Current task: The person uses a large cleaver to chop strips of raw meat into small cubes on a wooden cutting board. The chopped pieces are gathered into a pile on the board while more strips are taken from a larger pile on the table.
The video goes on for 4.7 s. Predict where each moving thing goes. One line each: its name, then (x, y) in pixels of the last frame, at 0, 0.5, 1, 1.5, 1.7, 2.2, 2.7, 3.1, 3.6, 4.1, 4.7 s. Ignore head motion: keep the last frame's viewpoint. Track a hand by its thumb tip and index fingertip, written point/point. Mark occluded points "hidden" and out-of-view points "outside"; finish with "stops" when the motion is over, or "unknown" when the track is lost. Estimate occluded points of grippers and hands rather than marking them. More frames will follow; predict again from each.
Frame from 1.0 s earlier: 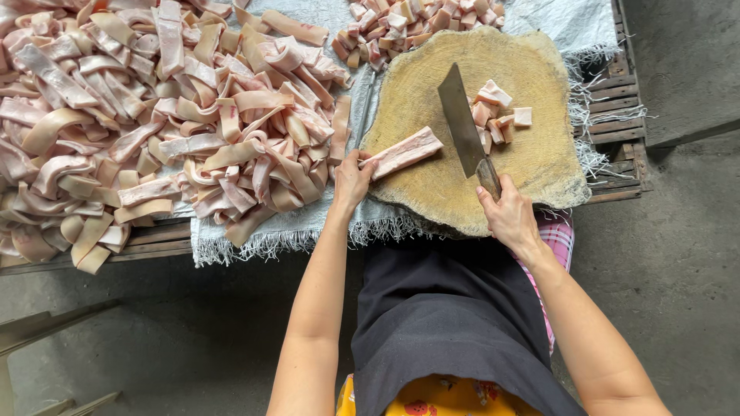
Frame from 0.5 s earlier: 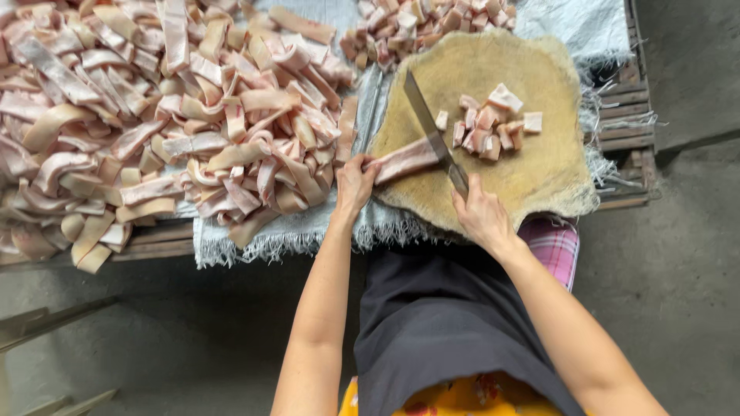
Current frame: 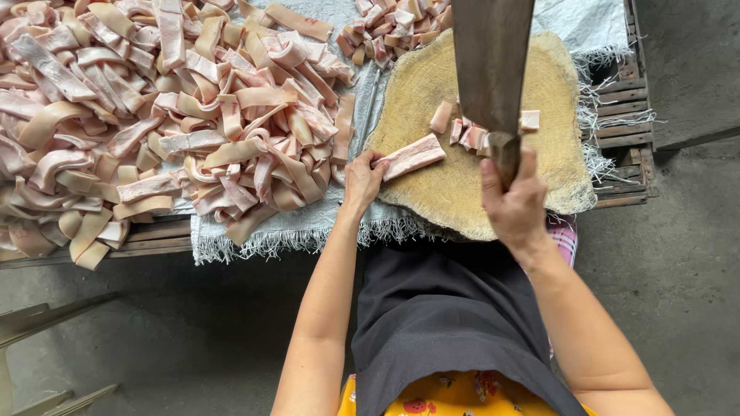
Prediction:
large steel cleaver: (494, 83) (455, 97) (445, 134) (433, 139) (449, 109) (435, 141) (452, 132) (416, 141) (448, 109) (449, 151) (469, 134)
thick pink pork strip: (409, 157) (405, 163) (404, 164) (411, 160) (416, 164) (413, 170) (422, 171) (416, 169) (416, 169) hidden hidden
left hand: (385, 160)/(381, 155) (386, 163)/(384, 159) (391, 162)/(388, 158) (400, 161)/(396, 160) (403, 161)/(403, 159) (399, 162)/(397, 161) (419, 176)/(413, 159) (400, 171)/(393, 155) (375, 160)/(366, 144) (339, 141)/(337, 139) (336, 138)/(333, 122)
right hand: (484, 166)/(496, 159) (477, 176)/(488, 168) (471, 192)/(477, 190) (457, 200)/(469, 192) (472, 187)/(482, 179) (462, 197)/(471, 200) (468, 195)/(477, 195) (448, 203)/(462, 194) (464, 187)/(473, 187) (476, 205)/(489, 200) (482, 193)/(498, 189)

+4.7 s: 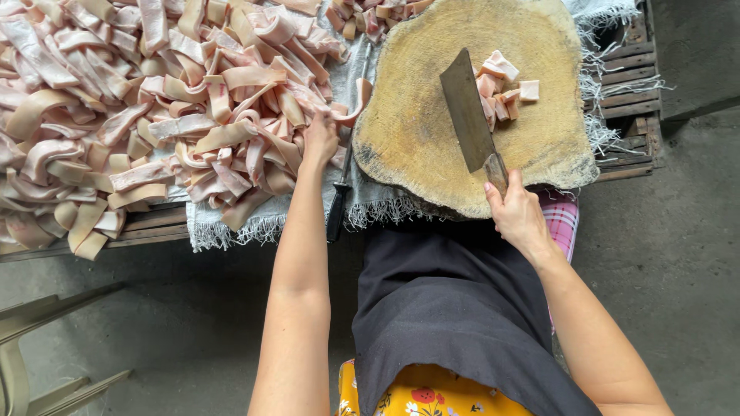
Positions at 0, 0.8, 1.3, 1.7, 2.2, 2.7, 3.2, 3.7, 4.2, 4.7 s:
large steel cleaver: (472, 120) (476, 120) (469, 121) (460, 80) (462, 75) (445, 107) (427, 126) (414, 133) (400, 124) (422, 105)
long pale pork strip: (351, 110) (429, 140) (412, 149) (402, 156) stops
left hand: (331, 125)/(327, 108) (396, 160)/(418, 138) (379, 162)/(375, 149) (369, 172)/(366, 165) (373, 169)/(370, 163) (374, 165)/(371, 159) (384, 165)/(382, 159) (392, 162)/(387, 158) (381, 153)/(379, 147) (323, 164)/(321, 156)
right hand: (487, 184)/(503, 178) (489, 184)/(507, 179) (489, 184)/(502, 174) (467, 171)/(483, 156) (477, 161)/(488, 154) (474, 181)/(486, 176) (458, 186)/(469, 181) (441, 194)/(455, 188) (437, 195)/(450, 181) (452, 191)/(461, 187)

